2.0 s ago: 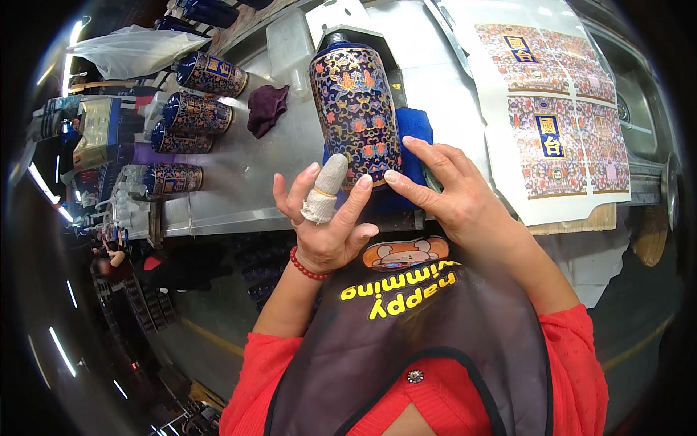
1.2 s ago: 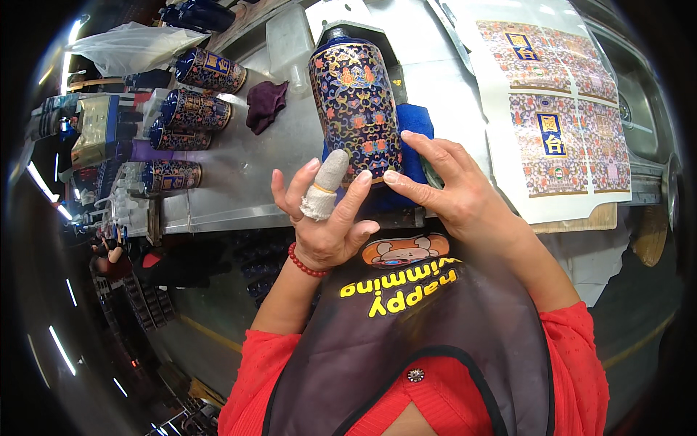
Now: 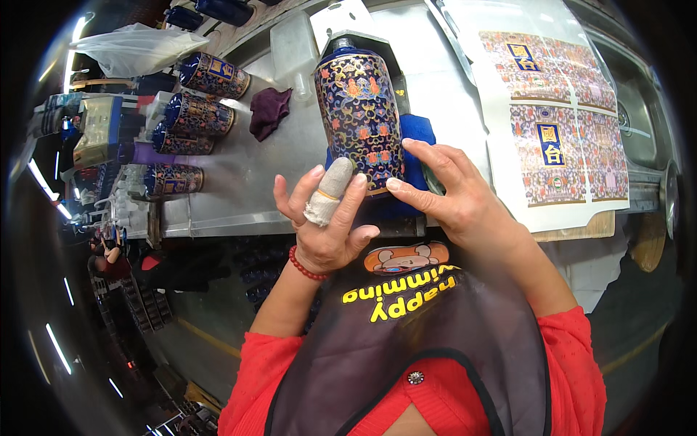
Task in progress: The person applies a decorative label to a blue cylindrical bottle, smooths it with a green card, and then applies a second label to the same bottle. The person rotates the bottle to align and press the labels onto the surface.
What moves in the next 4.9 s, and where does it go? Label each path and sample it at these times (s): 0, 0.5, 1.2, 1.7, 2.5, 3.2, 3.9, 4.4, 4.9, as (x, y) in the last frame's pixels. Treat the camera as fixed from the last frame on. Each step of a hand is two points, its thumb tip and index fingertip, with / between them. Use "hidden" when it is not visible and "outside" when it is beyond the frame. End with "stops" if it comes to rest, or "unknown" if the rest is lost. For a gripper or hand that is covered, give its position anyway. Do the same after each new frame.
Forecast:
green scraper card: (432, 181) (433, 184) (354, 81) (371, 208) (370, 122) (388, 87) (405, 78) (423, 82) (406, 75)
left hand: (380, 229)/(362, 181) (387, 233)/(379, 194) (388, 207)/(387, 186) (376, 188)/(311, 140) (397, 188)/(324, 122) (379, 187)/(343, 91) (347, 124)/(338, 63) (345, 97)/(365, 53) (332, 73)/(340, 56)
right hand: (432, 204)/(394, 182) (428, 210)/(396, 184) (373, 108)/(363, 94) (390, 202)/(387, 189) (398, 130)/(379, 119) (375, 73)/(388, 70) (397, 59)/(401, 67) (420, 60)/(420, 63) (398, 58)/(398, 59)

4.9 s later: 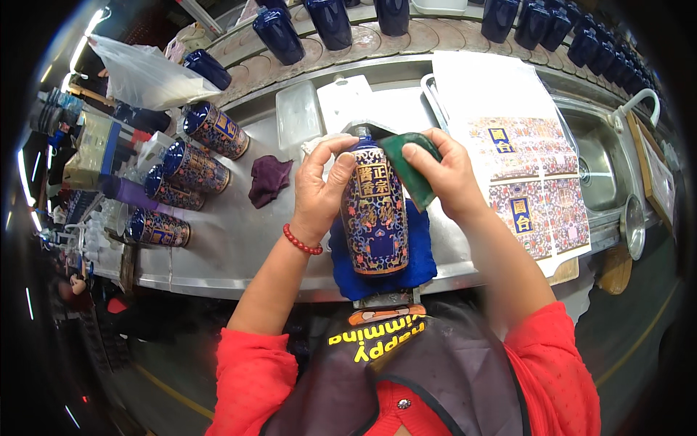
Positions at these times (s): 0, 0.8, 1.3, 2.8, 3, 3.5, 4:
green scraper card: (412, 166) (420, 174) (377, 195) (404, 299) (392, 269) (431, 251) (425, 245)
left hand: (350, 158)/(354, 140) (332, 154)/(347, 142) (334, 189)/(337, 145) (382, 266)/(340, 206) (383, 266)/(342, 206) (383, 273)/(340, 203) (368, 262)/(338, 197)
right hand: (408, 151)/(405, 150) (420, 152)/(419, 152) (395, 199)/(386, 188) (418, 284)/(403, 281) (414, 275)/(399, 271) (428, 262)/(422, 249) (417, 248)/(416, 235)

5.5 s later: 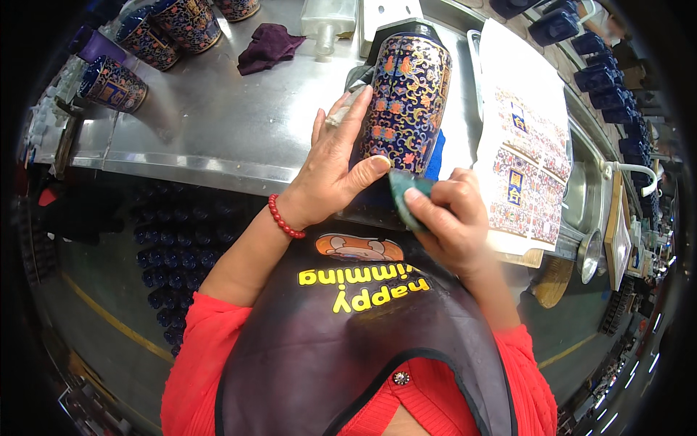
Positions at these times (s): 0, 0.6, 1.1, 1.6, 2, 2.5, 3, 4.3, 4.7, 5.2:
green scraper card: (411, 198) hidden hidden hidden hidden (449, 178) (436, 180) (430, 182) (430, 182) (449, 176)
left hand: (390, 169)/(366, 90) (381, 210)/(366, 153) (385, 212)/(369, 152) (385, 211)/(369, 151) (383, 208)/(387, 165) (381, 189)/(389, 143) (384, 177)/(356, 109) (384, 198)/(397, 155) (372, 195)/(398, 168) (375, 183)/(398, 146)
right hand: (420, 210)/(417, 192) (434, 190)/(421, 160) (426, 198)/(398, 168) (421, 199)/(393, 173) (437, 193)/(409, 161) (449, 178)/(466, 144) (438, 172)/(448, 145) (430, 176)/(436, 150) (429, 177)/(434, 151) (439, 176)/(450, 152)

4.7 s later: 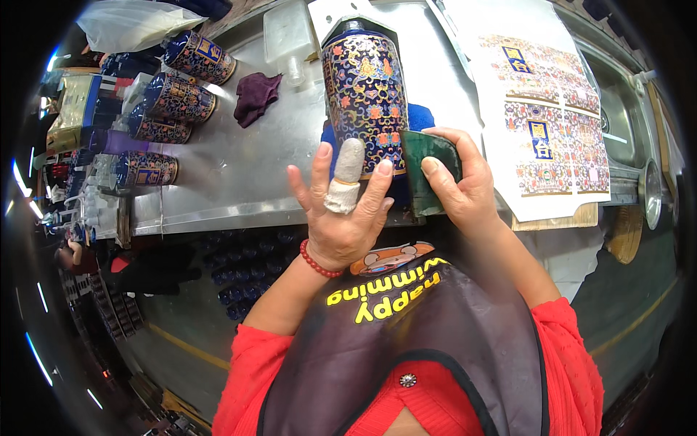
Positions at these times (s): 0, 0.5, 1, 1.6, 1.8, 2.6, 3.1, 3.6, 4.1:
green scraper card: (428, 169) (439, 158) (439, 182) (431, 178) (432, 177) (433, 178) (435, 181) (368, 29) (378, 169)
left hand: (381, 198)/(389, 167) (377, 187)/(375, 147) (379, 177)/(344, 130) (363, 195)/(373, 181) (364, 196)/(373, 180) (371, 201)/(373, 177) (388, 210)/(395, 193) (382, 184)/(334, 132) (388, 184)/(332, 128)
right hand: (425, 164)/(423, 135) (429, 161)/(430, 133) (436, 191)/(431, 172) (428, 201)/(394, 172) (425, 202)/(393, 174) (429, 197)/(396, 171) (440, 183)/(425, 153) (366, 73)/(359, 55) (384, 130)/(369, 122)

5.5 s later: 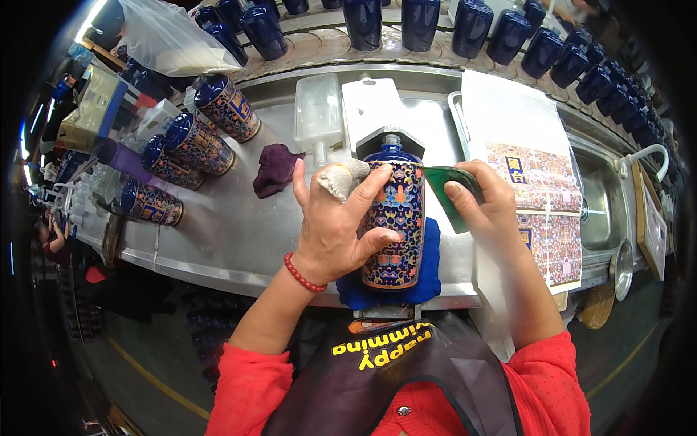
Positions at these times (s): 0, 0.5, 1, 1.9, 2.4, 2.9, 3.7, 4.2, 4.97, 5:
green scraper card: (451, 192) (454, 191) (453, 191) (452, 196) (453, 196) (457, 198) (442, 173) (388, 258) hidden hidden
left hand: (402, 241)/(382, 169) (399, 230)/(378, 160) (394, 224)/(378, 161) (391, 229)/(369, 159) (406, 229)/(384, 156) (409, 235)/(388, 153) (407, 249)/(390, 173) (404, 290)/(367, 222) (395, 237)/(379, 167) (396, 235)/(381, 166)
right hand: (449, 185)/(453, 176) (451, 184)/(455, 174) (449, 184)/(455, 172) (448, 190)/(451, 179) (450, 190)/(454, 178) (455, 190)/(458, 181) (435, 187)/(439, 170) (398, 239)/(390, 230) (440, 185)/(410, 160) (440, 185)/(409, 161)

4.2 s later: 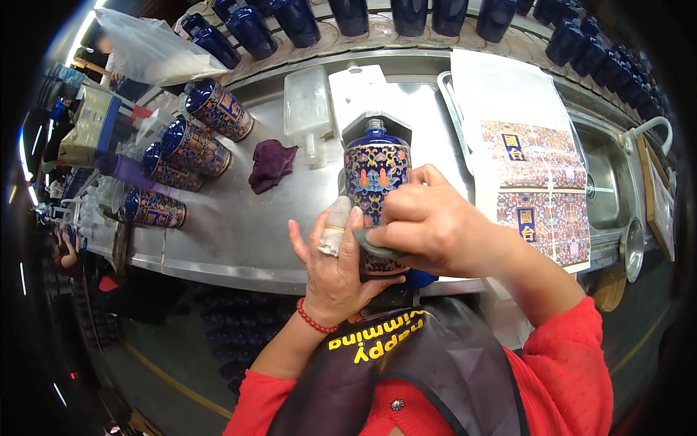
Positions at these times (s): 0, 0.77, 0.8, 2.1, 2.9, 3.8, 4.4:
green scraper card: (376, 244) hidden hidden (413, 143) (419, 150) (419, 201) (418, 234)
left hand: (401, 276)/(355, 209) (383, 222)/(364, 153) (384, 220)/(366, 152) unknown
right hand: (386, 224)/(375, 215) (431, 166)/(395, 143) (430, 167)/(394, 144) (426, 162)/(386, 141) (425, 173)/(389, 146) (422, 237)/(431, 180) (393, 274)/(403, 232)

